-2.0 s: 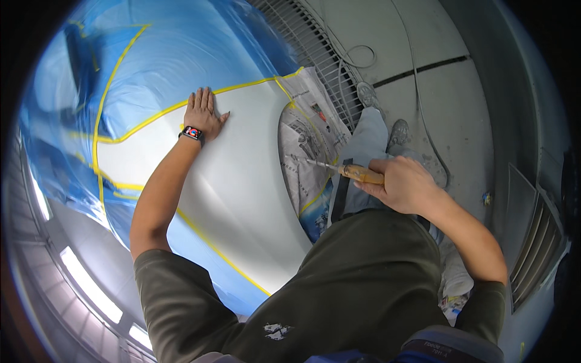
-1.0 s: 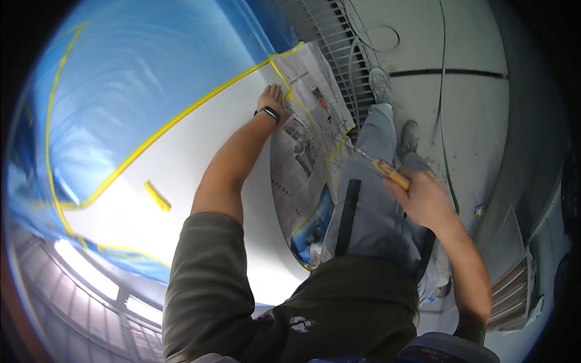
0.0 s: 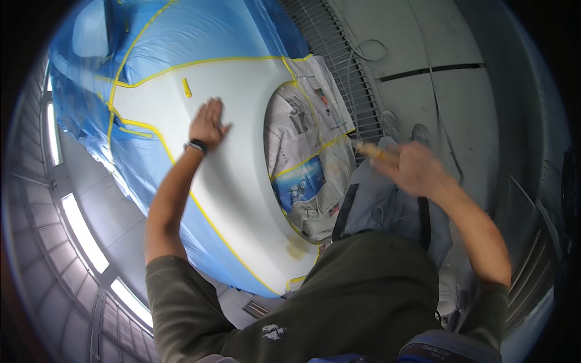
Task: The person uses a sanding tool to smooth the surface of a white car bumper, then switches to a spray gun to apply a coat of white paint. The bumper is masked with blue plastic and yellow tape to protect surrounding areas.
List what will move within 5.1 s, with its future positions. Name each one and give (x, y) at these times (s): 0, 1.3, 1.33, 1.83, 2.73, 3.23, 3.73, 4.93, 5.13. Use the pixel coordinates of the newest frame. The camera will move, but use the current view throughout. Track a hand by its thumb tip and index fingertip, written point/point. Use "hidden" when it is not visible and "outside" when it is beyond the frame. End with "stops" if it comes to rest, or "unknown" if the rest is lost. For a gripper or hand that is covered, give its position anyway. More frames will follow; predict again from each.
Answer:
yellow air blow gun: (372, 152) (396, 250) (398, 243) (429, 160) outside hidden hidden hidden hidden
air hose with green coupler: (457, 163) (465, 255) (466, 255) (424, 140) hidden hidden hidden hidden hidden
left hand: (229, 126)/(221, 102) (321, 280)/(323, 266) (327, 277)/(328, 263) (408, 191)/(398, 172) unknown
right hand: (373, 169)/(389, 169) (391, 275)/(406, 263) (392, 270)/(406, 258) (411, 183)/(424, 164) unknown

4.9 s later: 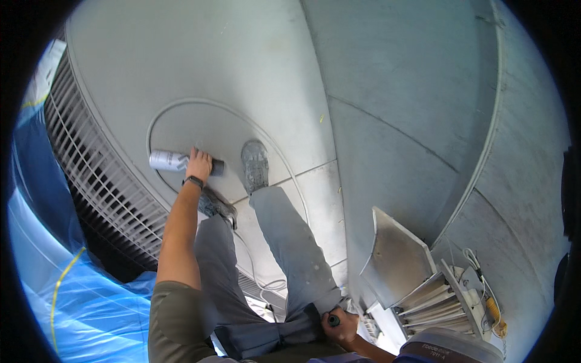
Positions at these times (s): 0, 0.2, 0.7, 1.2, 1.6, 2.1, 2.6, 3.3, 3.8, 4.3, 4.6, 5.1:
air hose with green coupler: (333, 320) (326, 320) (316, 327) (316, 321) (334, 264) (326, 91) hidden hidden hidden hidden hidden hidden
aerosol can with dark cap: (184, 163) (185, 158) (280, 136) (326, 91) (343, 98) stops
left hand: (206, 163)/(206, 156) (205, 153)/(204, 148) (271, 150)/(271, 123) (322, 106)/(321, 70) (152, 194)/(145, 180) (40, 103)/(53, 112) unknown
right hand: (323, 314)/(331, 317) (315, 315)/(322, 317) (306, 322)/(314, 325) (305, 316)/(311, 314) (322, 266)/(324, 265) (330, 54)/(330, 97) unknown

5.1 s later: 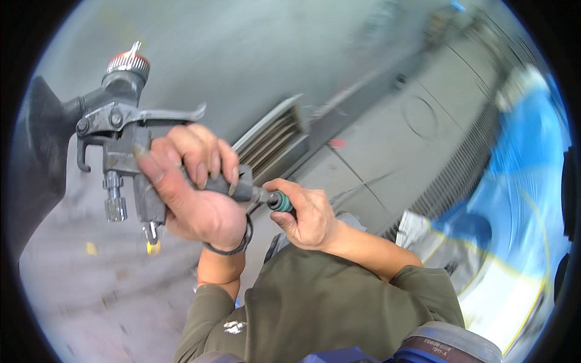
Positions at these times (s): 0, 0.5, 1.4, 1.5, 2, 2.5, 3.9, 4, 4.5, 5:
air hose with green coupler: (280, 201) (329, 291) outside (215, 361) (181, 356) (197, 337) (197, 331) (197, 331) (202, 332) (205, 330)
paint spray gun with cup: (104, 132) (431, 252) outside outside outside outside outside outside outside outside
left hand: (138, 165)/(192, 176) (379, 313)/(352, 303) outside outside (193, 328)/(195, 336) outside/(221, 362) (215, 360)/(219, 355) (217, 360)/(220, 353) (221, 362)/(225, 357) (219, 355)/(222, 358)
right hand: (265, 220)/(269, 185) (317, 289)/(338, 280) outside outside outside outside (215, 362)/(216, 361) (216, 361)/(218, 360) (222, 362)/(224, 361) (230, 355)/(229, 355)

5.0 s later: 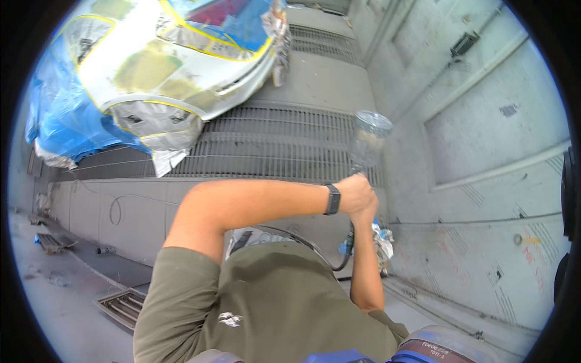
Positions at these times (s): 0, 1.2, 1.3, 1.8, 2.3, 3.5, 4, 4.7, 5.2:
air hose with green coupler: (348, 250) (290, 153) (266, 125) (140, 10) hidden hidden hidden (100, 3) (105, 22)
paint spray gun with cup: (363, 159) (253, 5) outside hidden hidden hidden hidden hidden hidden
left hand: (359, 203)/(358, 196) (244, 221)/(242, 218) (217, 217)/(217, 215) (140, 210)/(141, 207) (109, 176)/(111, 170) (108, 170)/(113, 162) (108, 173)/(113, 165) (101, 164)/(106, 159) (101, 167)/(106, 162)
right hand: (347, 192)/(353, 191) (275, 13)/(251, 30) outside unknown

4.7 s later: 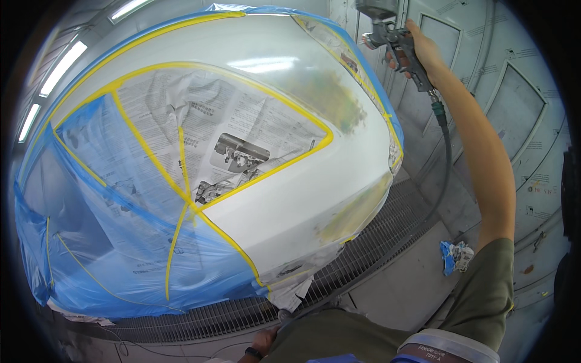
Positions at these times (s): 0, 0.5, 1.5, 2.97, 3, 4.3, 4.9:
air hose with green coupler: (439, 113) (411, 143) (430, 168) (420, 199) (422, 199) (436, 206) (433, 234)
paint spray gun with cup: (389, 33) (323, 47) (392, 79) (387, 120) (391, 120) (441, 140) (426, 174)
left hand: (276, 337)/(279, 328) (272, 340)/(274, 330) (271, 343)/(272, 329) (269, 345)/(269, 335) (269, 345)/(269, 335) (271, 342)/(270, 336) (285, 331)/(279, 334)
right hand: (407, 21)/(392, 40) (346, 26)/(337, 59) (414, 75)/(394, 89) (412, 117)/(386, 127) (416, 117)/(392, 126) (452, 145)/(439, 145) (440, 176)/(424, 179)

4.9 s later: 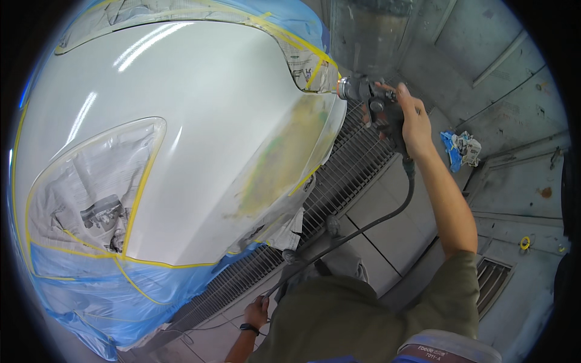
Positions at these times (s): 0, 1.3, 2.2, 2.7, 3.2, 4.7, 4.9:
air hose with green coupler: (409, 169) (330, 255) (385, 193) (367, 206) (313, 288) (323, 280) (296, 298)
paint spray gun with cup: (370, 83) (291, 206) (375, 122) (354, 135) (270, 250) (304, 228) (272, 264)
left hand: (267, 300)/(266, 301) (242, 315)/(242, 316) (267, 300)/(265, 301) (265, 307)/(263, 306) (250, 324)/(249, 323) stops
right hand: (397, 84)/(371, 89) (304, 228)/(296, 206) (396, 128)/(377, 117) (370, 145)/(356, 137) (283, 270)/(276, 253) (311, 252)/(307, 236) (275, 282)/(272, 269)

